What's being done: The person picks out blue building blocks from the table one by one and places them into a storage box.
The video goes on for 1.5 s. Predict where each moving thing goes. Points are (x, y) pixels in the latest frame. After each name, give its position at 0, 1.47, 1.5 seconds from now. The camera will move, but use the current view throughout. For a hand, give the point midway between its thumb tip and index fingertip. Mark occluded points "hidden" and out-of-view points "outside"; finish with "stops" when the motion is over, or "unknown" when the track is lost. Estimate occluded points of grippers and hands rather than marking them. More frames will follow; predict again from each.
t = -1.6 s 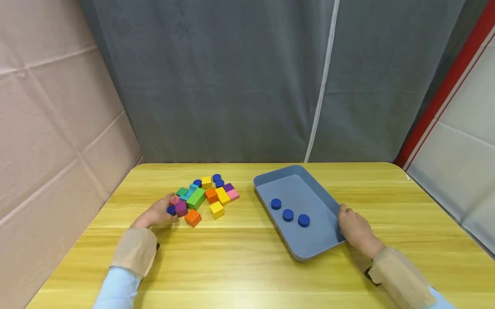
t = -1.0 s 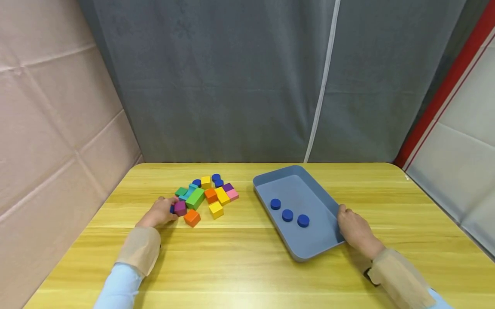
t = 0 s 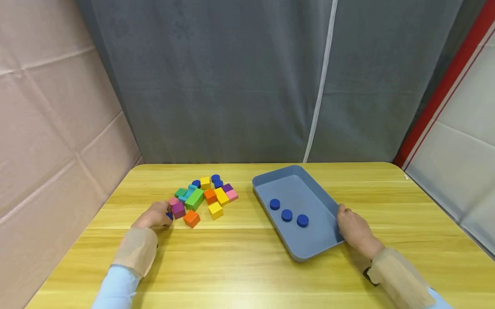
blue round block: (169, 215) (198, 185) (199, 185)
left hand: (166, 222) (202, 186) (203, 185)

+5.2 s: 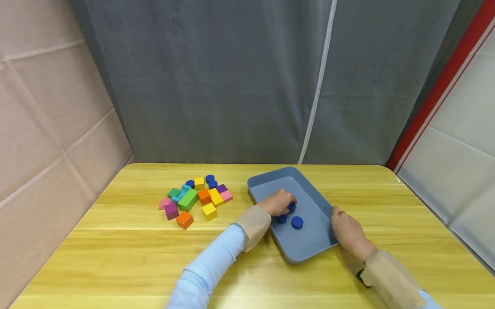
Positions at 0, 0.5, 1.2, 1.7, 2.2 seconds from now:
left hand: (294, 208) (294, 210) (295, 209) (282, 199) (261, 189)

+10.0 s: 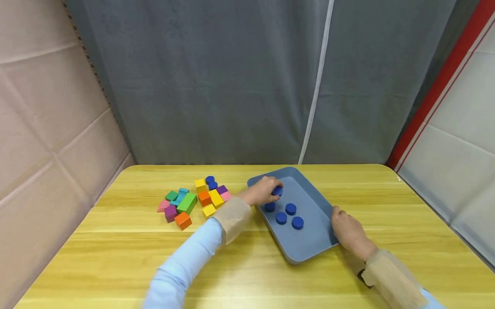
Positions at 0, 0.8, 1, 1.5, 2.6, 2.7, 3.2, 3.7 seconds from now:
blue round block: (277, 191) (304, 206) (310, 210) (315, 217) (313, 231) stops
left hand: (282, 193) (309, 209) (315, 213) (319, 220) (316, 233) (316, 233) (316, 231) (310, 220)

